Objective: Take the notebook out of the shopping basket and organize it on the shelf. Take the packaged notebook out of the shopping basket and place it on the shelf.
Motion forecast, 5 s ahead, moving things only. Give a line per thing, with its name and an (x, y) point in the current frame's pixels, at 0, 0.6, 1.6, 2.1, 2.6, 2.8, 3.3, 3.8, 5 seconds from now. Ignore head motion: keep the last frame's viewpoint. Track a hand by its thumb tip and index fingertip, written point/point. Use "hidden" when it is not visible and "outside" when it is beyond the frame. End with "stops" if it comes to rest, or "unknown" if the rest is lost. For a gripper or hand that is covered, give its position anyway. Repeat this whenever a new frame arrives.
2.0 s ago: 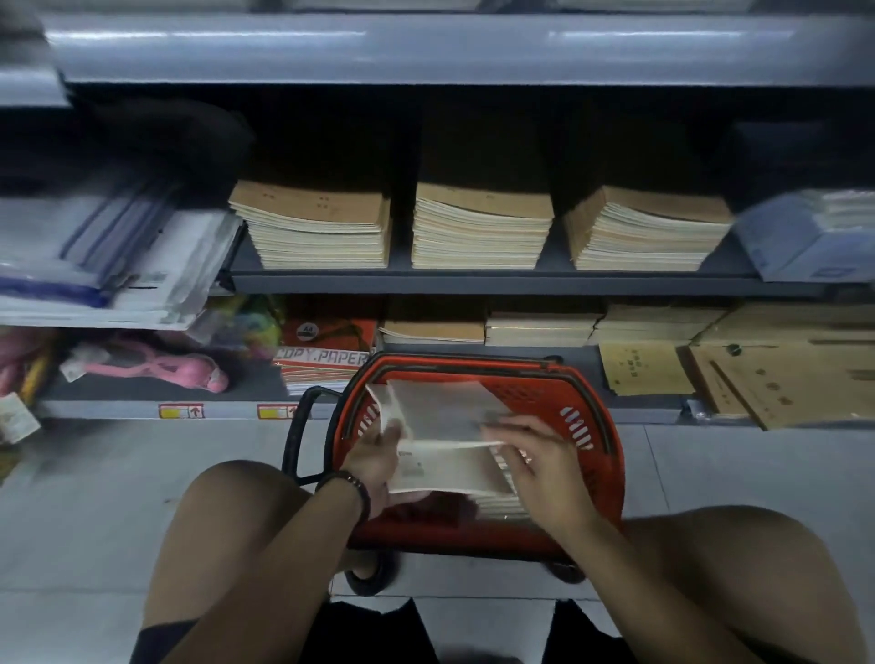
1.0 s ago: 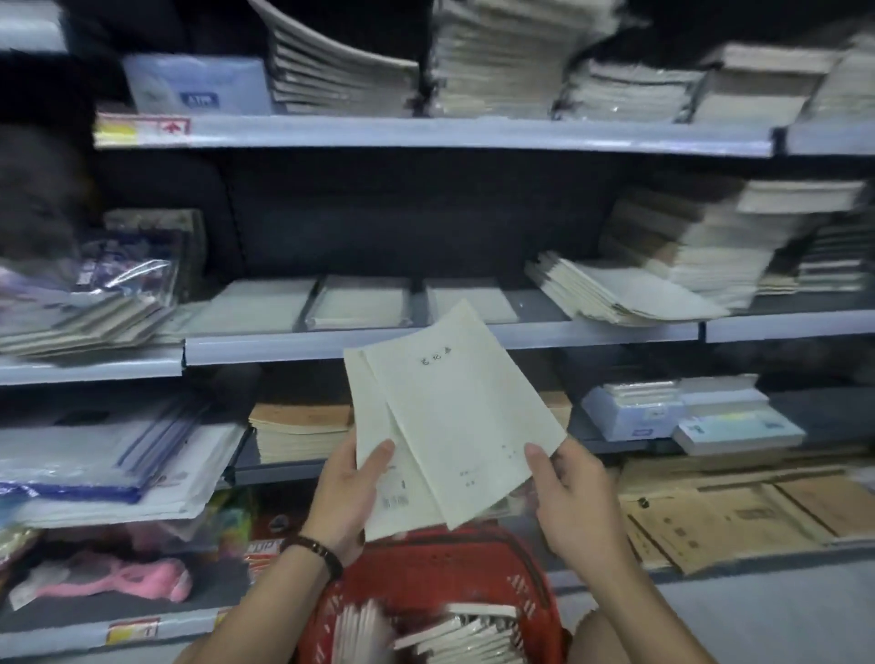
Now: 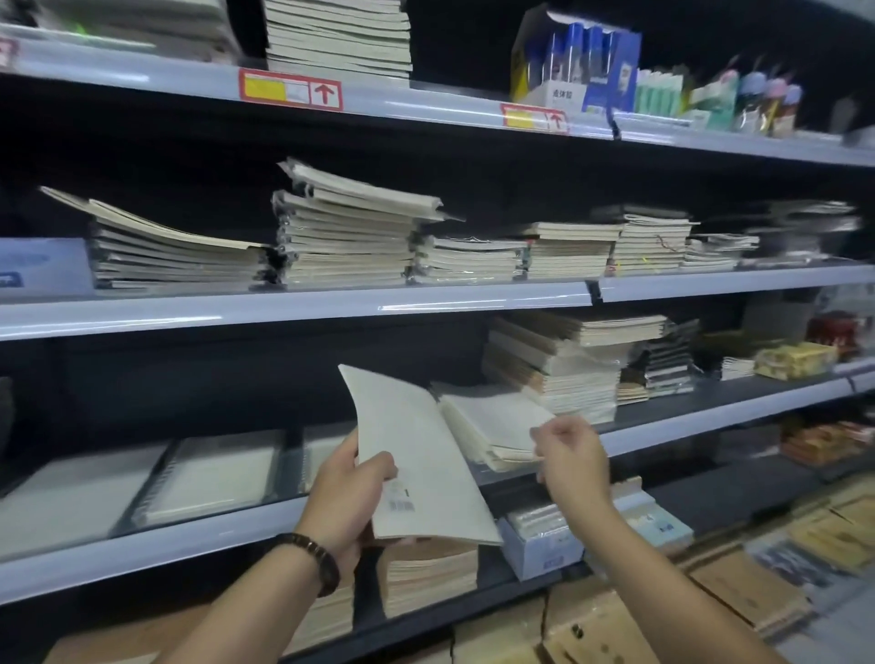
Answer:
thin white notebook with barcode: (414, 459) (508, 405) (517, 421) stops
left hand: (390, 471)/(403, 438) (445, 426)/(455, 435) outside outside outside outside outside outside outside
right hand: (534, 427)/(537, 429) (538, 421)/(534, 427) outside outside outside outside outside outside outside

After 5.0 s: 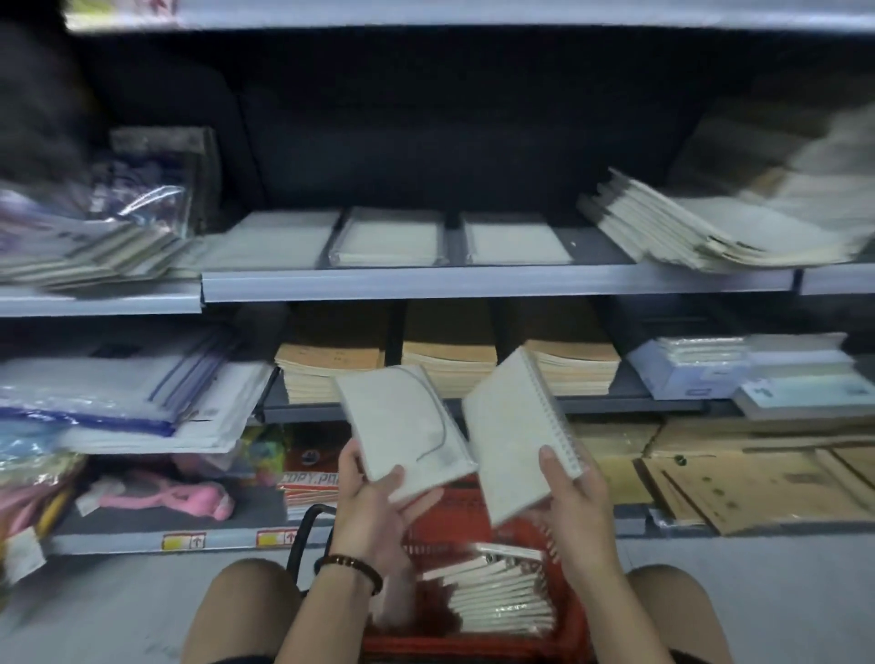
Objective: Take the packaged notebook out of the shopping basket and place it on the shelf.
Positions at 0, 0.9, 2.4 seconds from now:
wrapped white spiral notebook: (520, 433) (508, 294) hidden
wrapped white spiral notebook: (403, 430) (404, 311) (514, 170)
left hand: (407, 474)/(383, 434) (436, 345)/(410, 295) (467, 222)/(467, 213)
right hand: (543, 447)/(545, 430) (587, 324)/(583, 320) (548, 200)/(539, 185)

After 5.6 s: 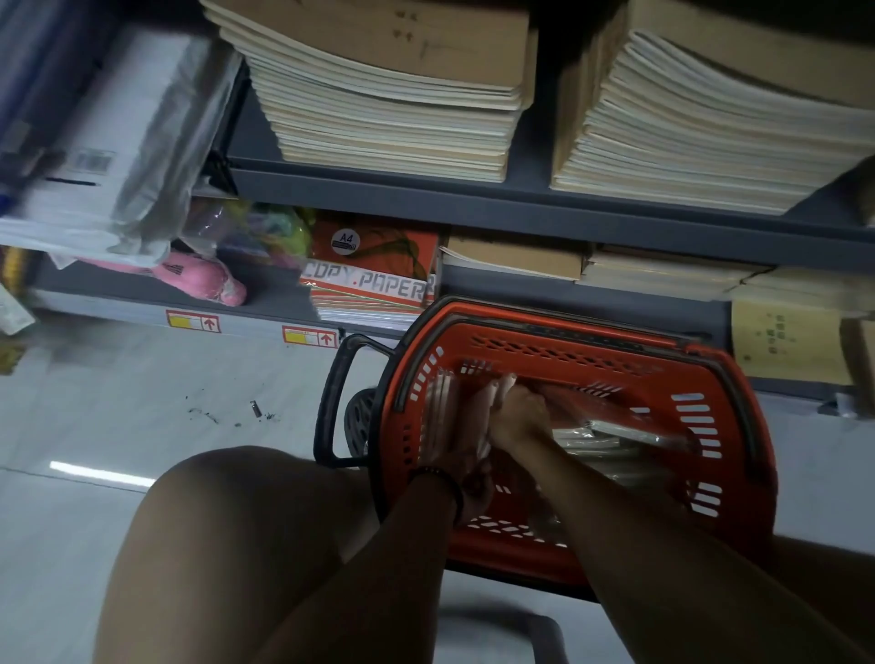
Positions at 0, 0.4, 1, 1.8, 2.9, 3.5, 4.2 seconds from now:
wrapped white spiral notebook: (502, 404) (562, 453) outside hidden hidden hidden hidden
wrapped white spiral notebook: hidden (515, 431) (667, 513) hidden hidden hidden hidden
right hand: (492, 406)/(499, 408) (568, 432)/(570, 433) outside unknown

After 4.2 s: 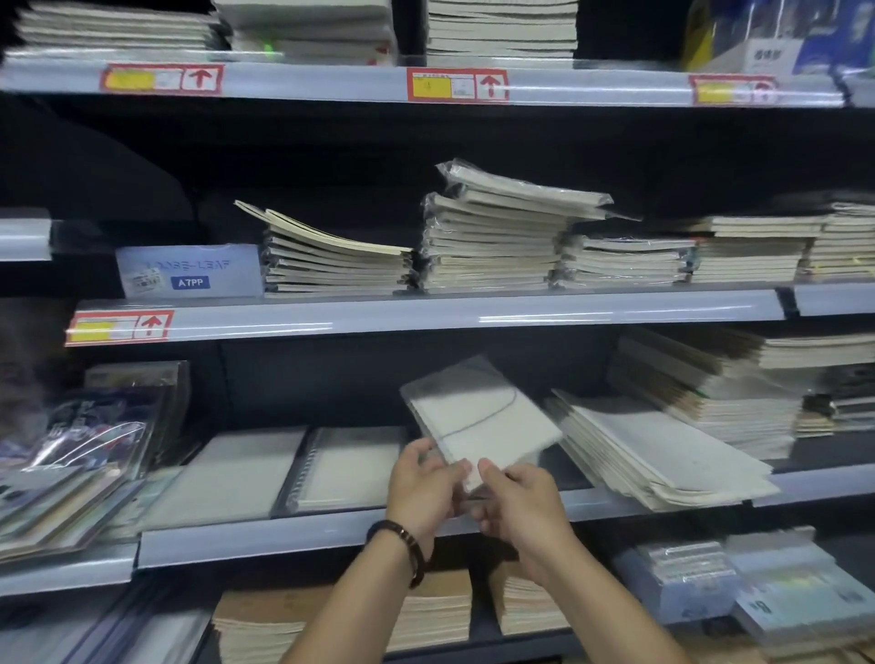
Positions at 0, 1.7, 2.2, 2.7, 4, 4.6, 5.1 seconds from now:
wrapped white spiral notebook: (481, 418) hidden hidden hidden (480, 479) hidden hidden
wrapped white spiral notebook: hidden hidden outside outside outside (476, 425) (462, 447)
wrapped white spiral notebook: hidden hidden outside outside outside (359, 538) (373, 499)
left hand: (466, 467)/(454, 444) outside outside outside outside (327, 600)/(311, 537) (349, 536)/(328, 485)
right hand: (483, 464)/(475, 482) outside outside outside outside (525, 448)/(510, 443) (479, 469)/(486, 451)

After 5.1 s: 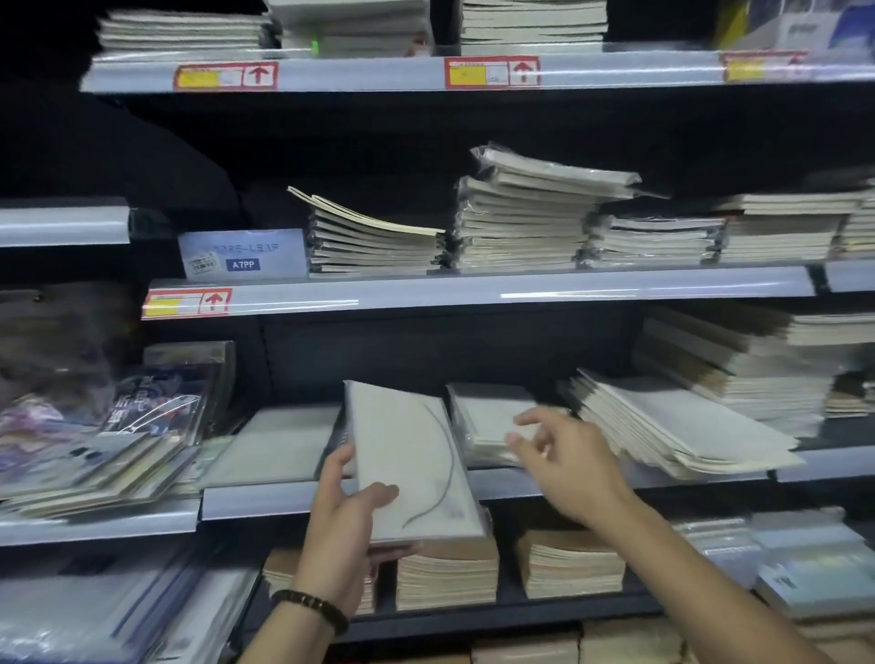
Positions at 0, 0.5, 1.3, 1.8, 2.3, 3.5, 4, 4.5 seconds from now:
wrapped white spiral notebook: (410, 463) (505, 402) (516, 421) (516, 421) (516, 421) (516, 421) (516, 421) hidden
wrapped white spiral notebook: outside outside outside outside outside outside (414, 588) (506, 399)
left hand: (393, 489)/(373, 444) (415, 448)/(434, 443) (389, 662)/outside outside outside outside (367, 654)/(357, 608) (434, 495)/(436, 476)
right hand: (510, 433)/(516, 419) (510, 441)/(508, 444) (449, 586)/(454, 622) outside outside outside outside/(484, 609) (556, 438)/(556, 415)

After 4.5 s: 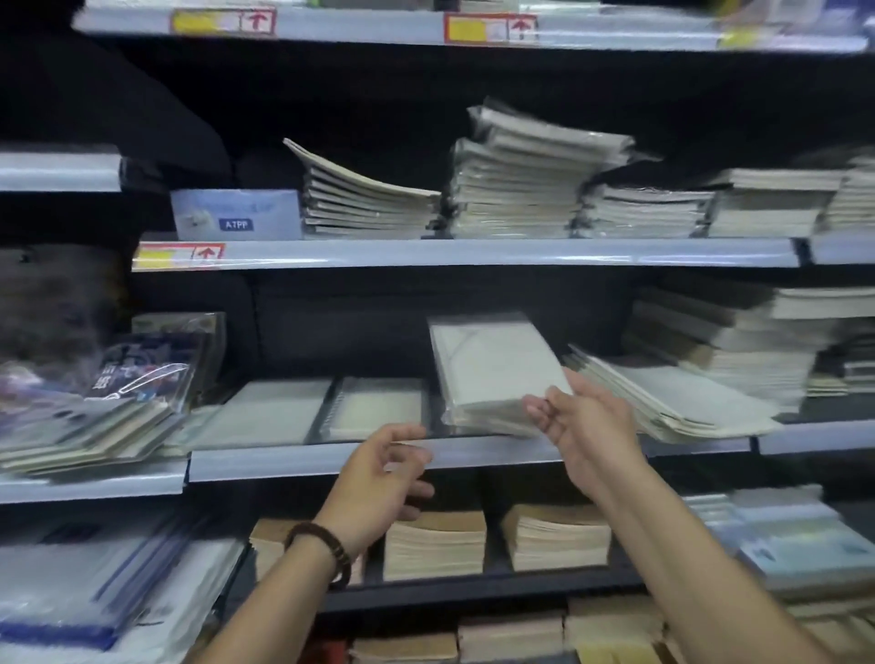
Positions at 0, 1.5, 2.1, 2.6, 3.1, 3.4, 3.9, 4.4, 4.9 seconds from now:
wrapped white spiral notebook: (498, 360) hidden hidden hidden hidden hidden hidden (503, 387) (503, 387)
wrapped notebook with colored edge: hidden outside outside outside outside outside outside outside (347, 606)
wrapped spiral notebook with barcode label: hidden hidden hidden hidden outside outside outside (449, 652) (370, 552)
left hand: (424, 448)/(427, 430) outside outside outside outside outside outside outside (352, 626)/(354, 596)
right hand: (546, 395)/(546, 376) outside outside outside outside outside outside outside/(484, 658) (375, 640)/(379, 550)

